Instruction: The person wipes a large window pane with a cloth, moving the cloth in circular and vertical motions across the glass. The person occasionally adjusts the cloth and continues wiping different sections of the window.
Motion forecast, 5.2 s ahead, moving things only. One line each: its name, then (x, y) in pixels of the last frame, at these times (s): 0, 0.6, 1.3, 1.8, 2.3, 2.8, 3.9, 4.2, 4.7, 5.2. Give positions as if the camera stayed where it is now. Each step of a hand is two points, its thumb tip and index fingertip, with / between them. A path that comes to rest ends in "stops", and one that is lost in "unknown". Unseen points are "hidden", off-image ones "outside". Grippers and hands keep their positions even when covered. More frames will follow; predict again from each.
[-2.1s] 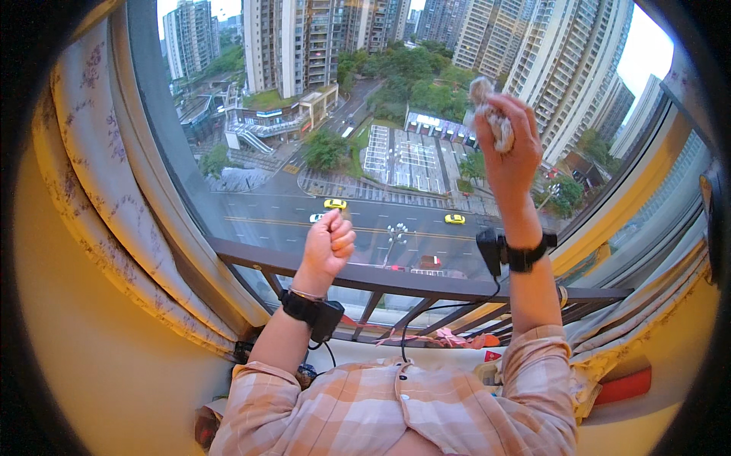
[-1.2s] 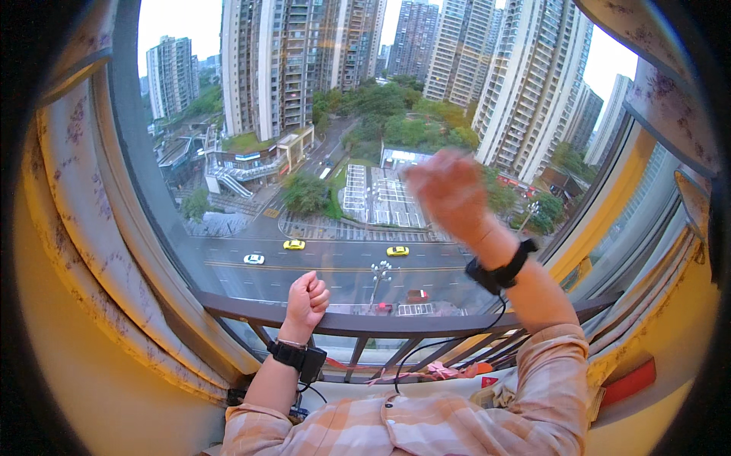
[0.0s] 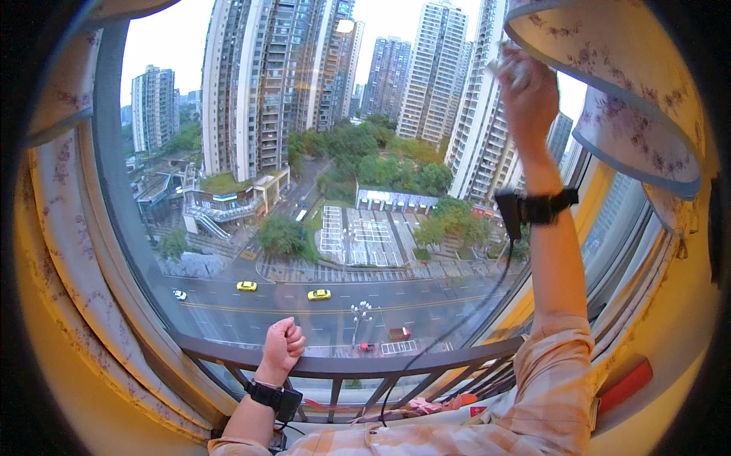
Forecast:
crumpled white cloth: (511, 72) outside outside (285, 222) (439, 327) (490, 346) (508, 335) (504, 330) (525, 270) (524, 272)
left hand: (290, 317)/(284, 335) (294, 318)/(289, 333) (299, 318)/(292, 335) (296, 318)/(288, 334) (297, 317)/(289, 336) (279, 310)/(273, 328) (283, 311)/(280, 329) (304, 316)/(302, 333) (312, 319)/(308, 337) (319, 319)/(314, 337)
right hand: (494, 77)/(497, 67) outside outside (303, 234)/(299, 233) (440, 327)/(439, 317) (486, 343)/(490, 337) (507, 327)/(507, 330) (513, 314)/(509, 319) (520, 281)/(524, 269) (521, 278)/(525, 270)

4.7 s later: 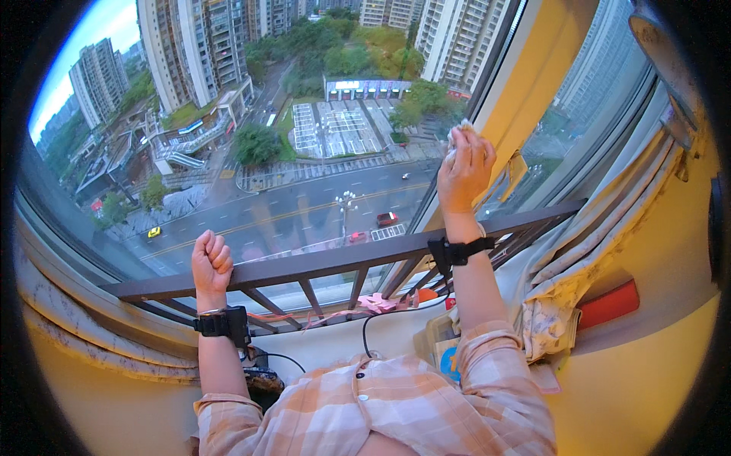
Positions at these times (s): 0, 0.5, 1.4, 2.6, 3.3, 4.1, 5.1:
crumpled white cloth: (459, 137) (461, 140) (433, 185) (439, 155) (450, 152) (371, 173) (438, 180)
left hand: (206, 230)/(206, 250) (214, 227)/(212, 249) (220, 228)/(216, 250) stops
right hand: (456, 151)/(456, 134) (459, 148)/(459, 136) (439, 182)/(439, 171) (440, 148)/(447, 140) (442, 150)/(451, 142) (370, 171)/(374, 160) (430, 171)/(447, 165)

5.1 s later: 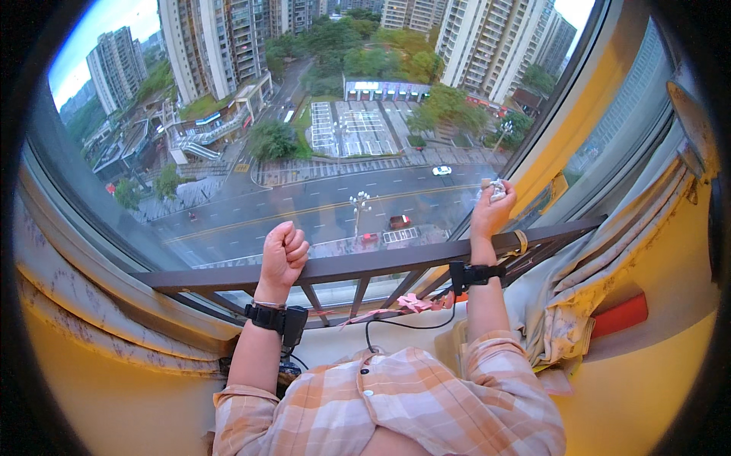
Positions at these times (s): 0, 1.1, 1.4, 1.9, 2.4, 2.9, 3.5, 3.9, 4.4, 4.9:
crumpled white cloth: (493, 190) (499, 124) (424, 129) (347, 135) (412, 59) outside outside outside outside (309, 164)
right hand: (487, 182)/(502, 178) (496, 121)/(505, 114) (432, 132)/(434, 124) (374, 131)/(369, 132) (430, 70)/(429, 66) outside (439, 2)/outside outside outside (324, 144)/(307, 143)

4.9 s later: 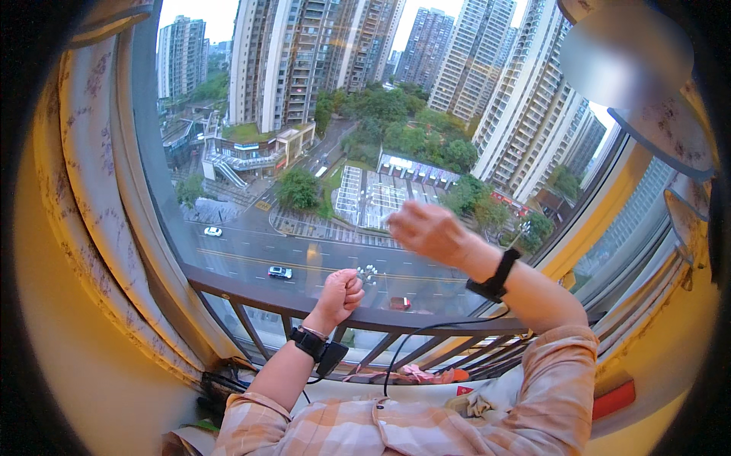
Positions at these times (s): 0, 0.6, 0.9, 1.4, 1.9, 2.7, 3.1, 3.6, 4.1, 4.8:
crumpled white cloth: (393, 226) (423, 241) (522, 155) (531, 192) (537, 221) (450, 267) (485, 209) (541, 243) (528, 245) (523, 250)
right hand: (408, 214)/(397, 209) (439, 240)/(434, 237) (529, 157)/(527, 151) (524, 198)/(524, 191) (526, 229)/(531, 219) (456, 269)/(453, 266) (486, 219)/(486, 213) (529, 242)/(538, 235) (522, 245)/(529, 236) (515, 247)/(525, 242)

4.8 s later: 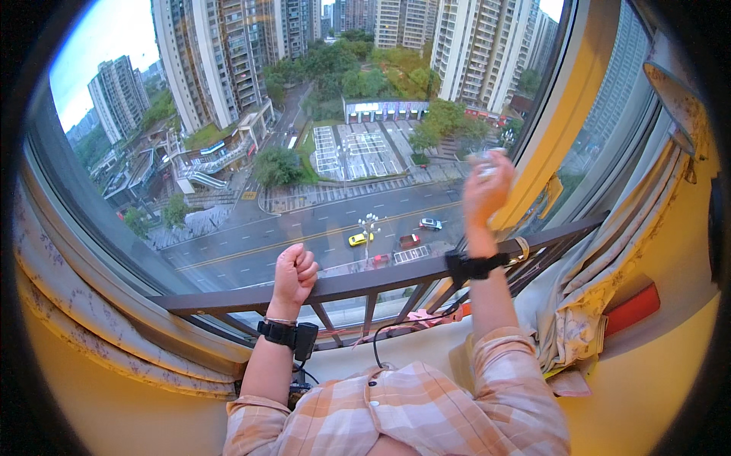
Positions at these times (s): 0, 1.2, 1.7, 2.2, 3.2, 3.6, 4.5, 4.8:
crumpled white cloth: (485, 166) (489, 172) (514, 142) (373, 77) (389, 31) outside hidden (135, 61)
left hand: (298, 242)/(293, 265) (300, 243)/(296, 264) (301, 243)/(295, 264) (301, 243)/(297, 264) (307, 244)/(300, 265) (307, 245)/(300, 265) (317, 245)/(309, 263) (317, 244)/(309, 262)
right hand: (475, 164)/(484, 157) (480, 171)/(490, 162) (499, 139)/(506, 129) (379, 81)/(376, 74) (411, 30)/(401, 21) outside unknown

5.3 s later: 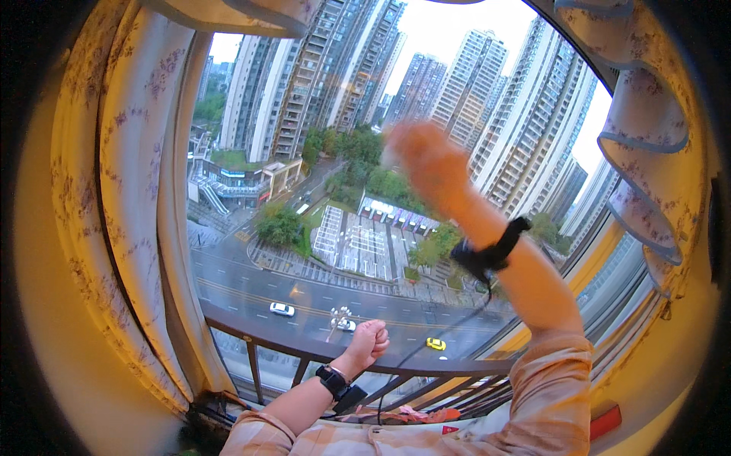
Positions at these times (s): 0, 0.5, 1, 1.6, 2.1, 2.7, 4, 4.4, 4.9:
crumpled white cloth: (391, 150) (381, 147) (408, 110) (377, 127) (398, 133) (396, 139) (288, 277) (391, 344) (364, 351)
left hand: (384, 322)/(373, 336) (363, 314)/(356, 329) (278, 287)/(275, 304) (285, 287)/(282, 305) (288, 287)/(284, 305) (282, 286)/(279, 304) (267, 285)/(267, 303) (274, 285)/(272, 304) (275, 287)/(270, 303)
right hand: (413, 142)/(410, 139) (400, 149)/(399, 136) (403, 117)/(400, 107) (375, 139)/(372, 125) (390, 137)/(386, 125) (385, 138)/(385, 126) (305, 286)/(297, 281) (398, 345)/(388, 336) (372, 357)/(372, 345)

